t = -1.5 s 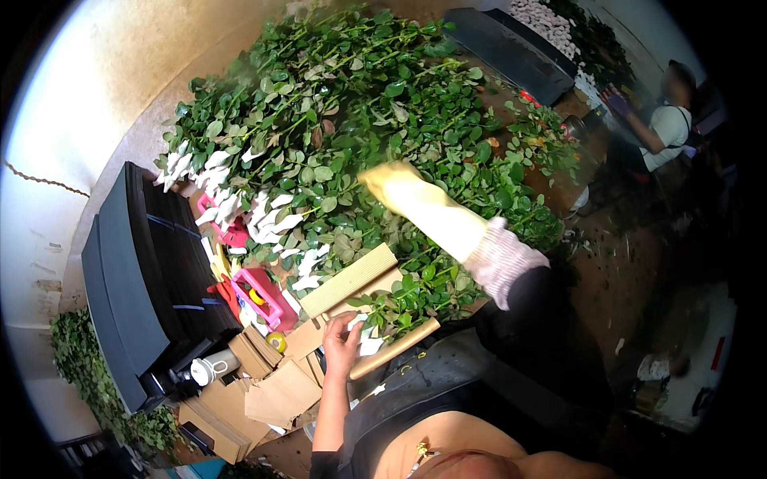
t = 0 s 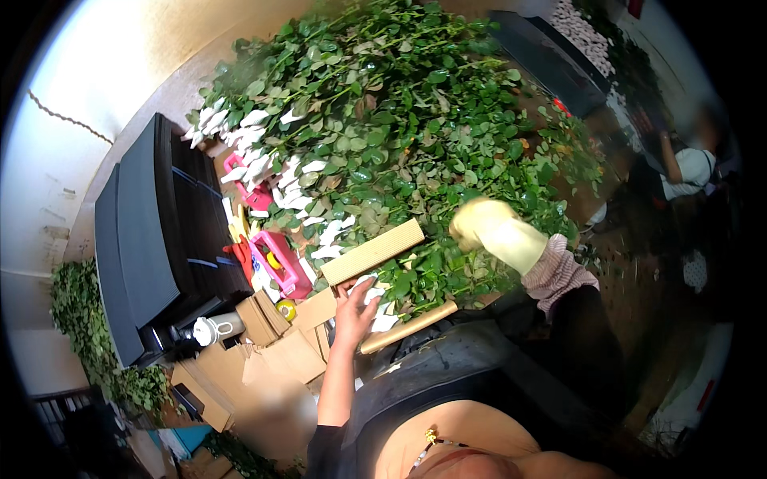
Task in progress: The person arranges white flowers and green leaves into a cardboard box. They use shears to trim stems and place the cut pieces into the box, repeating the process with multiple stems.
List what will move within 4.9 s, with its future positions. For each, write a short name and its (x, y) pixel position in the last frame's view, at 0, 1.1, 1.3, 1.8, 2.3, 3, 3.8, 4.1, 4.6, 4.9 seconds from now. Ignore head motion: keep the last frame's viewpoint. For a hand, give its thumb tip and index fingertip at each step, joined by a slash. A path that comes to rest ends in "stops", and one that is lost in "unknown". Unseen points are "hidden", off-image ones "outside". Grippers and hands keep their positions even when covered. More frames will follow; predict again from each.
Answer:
long-stemmed white rose: (455, 249) hidden hidden hidden hidden (422, 278) (422, 278) (425, 282) (424, 282) (421, 276)
long-stemmed white rose: hidden (404, 160) (418, 194) (464, 211) (449, 251) (423, 244) (426, 249) (421, 258) stops
white mesh bud sleeves: hidden hidden hidden hidden (354, 286) (370, 271) (330, 295) (353, 298) (350, 315) (340, 321)
left hand: (377, 301)/(369, 280) (363, 293)/(360, 281) (364, 287)/(360, 281) (361, 285)/(357, 275) (362, 281)/(357, 271) (370, 278)/(359, 272) (326, 296)/(334, 301) (363, 292)/(361, 298) (361, 310)/(354, 319) (342, 314)/(343, 324)
right hand: (470, 240)/(468, 238) (411, 165)/(409, 158) (433, 199)/(431, 196) (501, 198)/(486, 189) (441, 260)/(426, 242) (398, 270)/(398, 256) (398, 271)/(397, 258) (395, 283)/(394, 264) (403, 294)/(396, 265) (404, 294)/(396, 268)

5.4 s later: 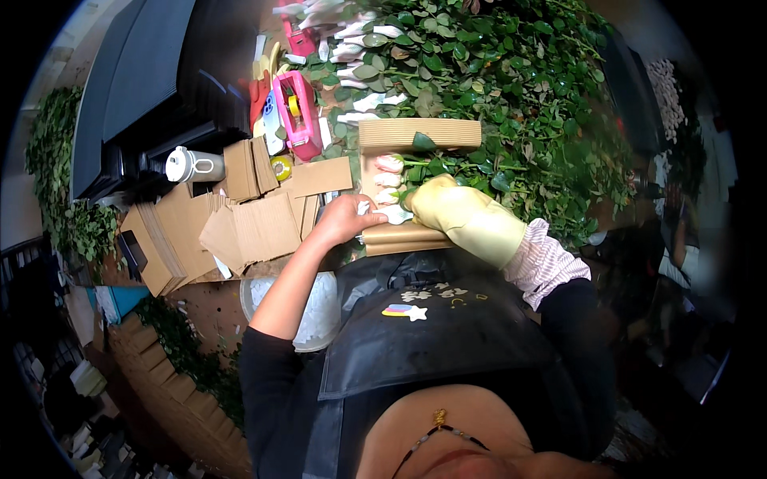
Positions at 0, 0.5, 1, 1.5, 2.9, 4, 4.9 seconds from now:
white mesh bud sleeves: (364, 210) (292, 292) hidden hidden hidden hidden hidden
left hand: (384, 221)/(368, 215) (301, 301)/(291, 290) (392, 213)/(365, 176) (394, 227)/(371, 188) (394, 226)/(380, 188) (394, 193)/(383, 176) (395, 183)/(381, 163)
right hand: (421, 214)/(412, 206) (420, 214)/(416, 210) (408, 214)/(412, 212) (417, 218)/(420, 206) (414, 207)/(411, 199) (415, 193)/(411, 184) (403, 179)/(408, 174)

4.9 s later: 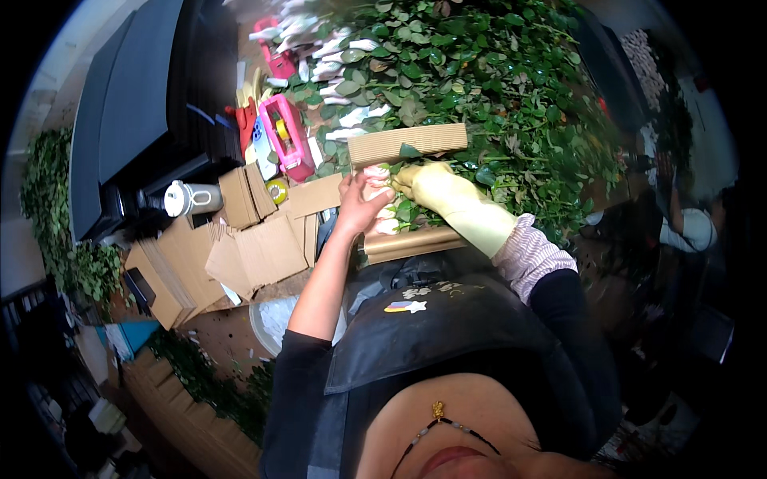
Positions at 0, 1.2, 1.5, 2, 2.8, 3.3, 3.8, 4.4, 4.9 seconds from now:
corrugated cardboard wrap: (410, 194) (410, 194) (413, 208) (416, 197) (408, 186) (403, 178) (403, 185) stops
small cardboard strip: (315, 195) (315, 195) (315, 195) (315, 195) (315, 195) (314, 187) (385, 198) (395, 189) (395, 189)
left hand: (389, 193)/(373, 174) (380, 188)/(363, 179) (381, 187)/(370, 182) (372, 187)/(370, 176) (405, 219)/(406, 171) (401, 207)/(405, 173) (388, 216)/(393, 188) (387, 218)/(386, 207) (384, 220)/(384, 207)
right hand: (396, 189)/(400, 182) (391, 183)/(385, 168) (471, 238)/(476, 259) (470, 223)/(456, 210) (405, 221)/(406, 210) (308, 196)/(306, 181) (399, 201)/(402, 202) (414, 110)/(402, 100) (451, 53)/(441, 44)

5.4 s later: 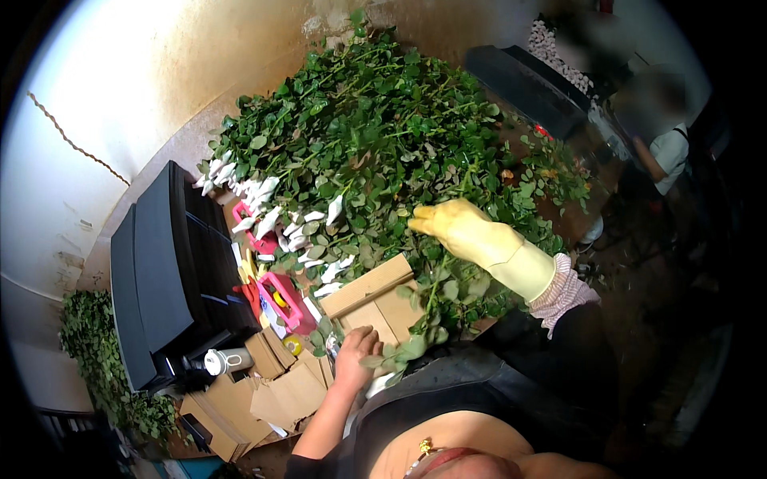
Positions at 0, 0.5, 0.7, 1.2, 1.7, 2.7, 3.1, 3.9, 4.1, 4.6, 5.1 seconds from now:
long-stemmed white rose: (436, 275) (425, 291) (423, 291) (464, 301) (463, 313) (462, 315) (452, 326) stops
long-stemmed white rose: (374, 144) (374, 144) (374, 144) (374, 144) (374, 144) (357, 120) (424, 213) (465, 253) (465, 265) (460, 307) (456, 308)
left hand: (380, 347)/(375, 329) (376, 350)/(372, 333) (367, 347)/(367, 332) (381, 353)/(350, 315) (388, 362)/(388, 346) (387, 357)/(384, 345) (389, 357)/(385, 344) (384, 359)/(381, 343) (385, 360)/(380, 343) (383, 360)/(360, 317) (389, 361)/(381, 331)
right hand: (438, 232)/(413, 227) (434, 291)/(429, 290) (428, 297)/(423, 291) (457, 301)/(454, 302) (424, 210)/(418, 197) (431, 136)/(427, 132) (537, 189)/(520, 179) (545, 226)/(539, 219) (550, 245)/(540, 238) (542, 261)/(537, 258) (542, 236)/(534, 222)

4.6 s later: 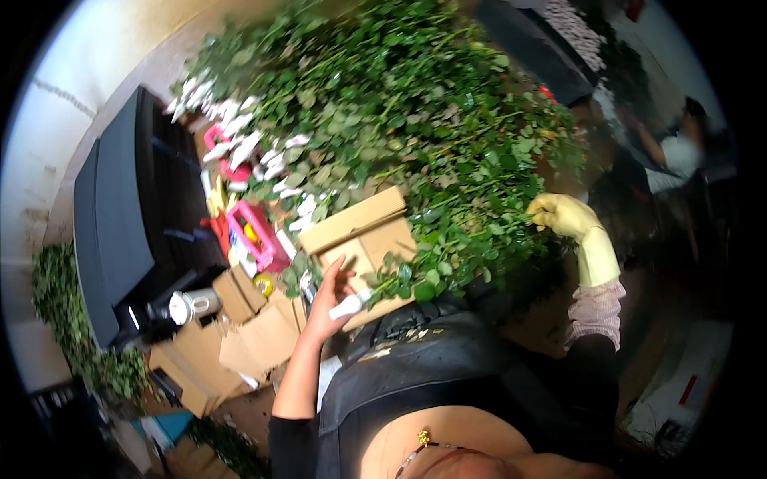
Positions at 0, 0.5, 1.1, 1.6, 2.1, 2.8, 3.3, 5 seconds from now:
long-stemmed white rose: (448, 254) (443, 253) (431, 256) stops
long-stemmed white rose: hidden hidden hidden hidden (376, 84) (453, 221) (449, 243) hidden
left hand: (362, 305)/(341, 255) (369, 306)/(362, 272) (362, 303)/(360, 280) (363, 298)/(361, 282) (362, 298)/(358, 287) (358, 289)/(329, 257) (357, 290)/(350, 268) (352, 277)/(327, 253)
right hand: (540, 219)/(534, 215) (540, 194)/(533, 179) (326, 130)/(339, 133) (413, 165)/(397, 151) (402, 85)/(395, 79) (460, 217)/(469, 219) (427, 171)/(420, 154) (450, 223)/(432, 221)

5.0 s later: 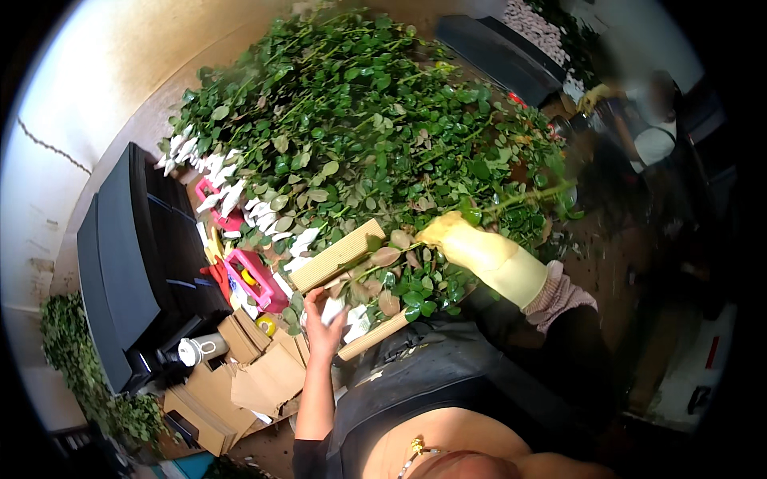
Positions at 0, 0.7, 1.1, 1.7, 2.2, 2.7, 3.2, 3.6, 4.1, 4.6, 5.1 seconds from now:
long-stemmed white rose: hidden hidden hidden hidden hidden (376, 286) (376, 286) (376, 286) (392, 281) stops
long-stemmed white rose: (424, 242) (419, 256) (401, 257) (401, 257) (401, 257) (401, 257) (401, 257) (392, 264) stops
long-stemmed white rose: hidden hidden (376, 176) (422, 237) (391, 264) (385, 244) (388, 248) stops
white mesh bud sleeves: hidden hidden hidden (312, 324) (330, 298) (335, 278) (297, 318) (309, 316) (315, 322) (324, 337) (325, 350)
left hand: (348, 309)/(321, 289) (348, 313)/(333, 291) (348, 314)/(331, 291) (343, 310)/(326, 292) (349, 304)/(332, 282) (348, 289)/(329, 280) (304, 309)/(309, 317) (321, 298)/(328, 306) (337, 304)/(336, 311) (333, 323)/(327, 332) (332, 335)/(329, 340)
right hand: (433, 245)/(416, 245) (411, 203)/(401, 193) (387, 184)/(375, 179) (442, 240)/(415, 232) (368, 294)/(358, 271) (360, 275)/(365, 265) (360, 280)/(366, 266) (356, 285)/(361, 270) (364, 288)/(359, 270) (372, 305)/(366, 294) (376, 313)/(376, 304)

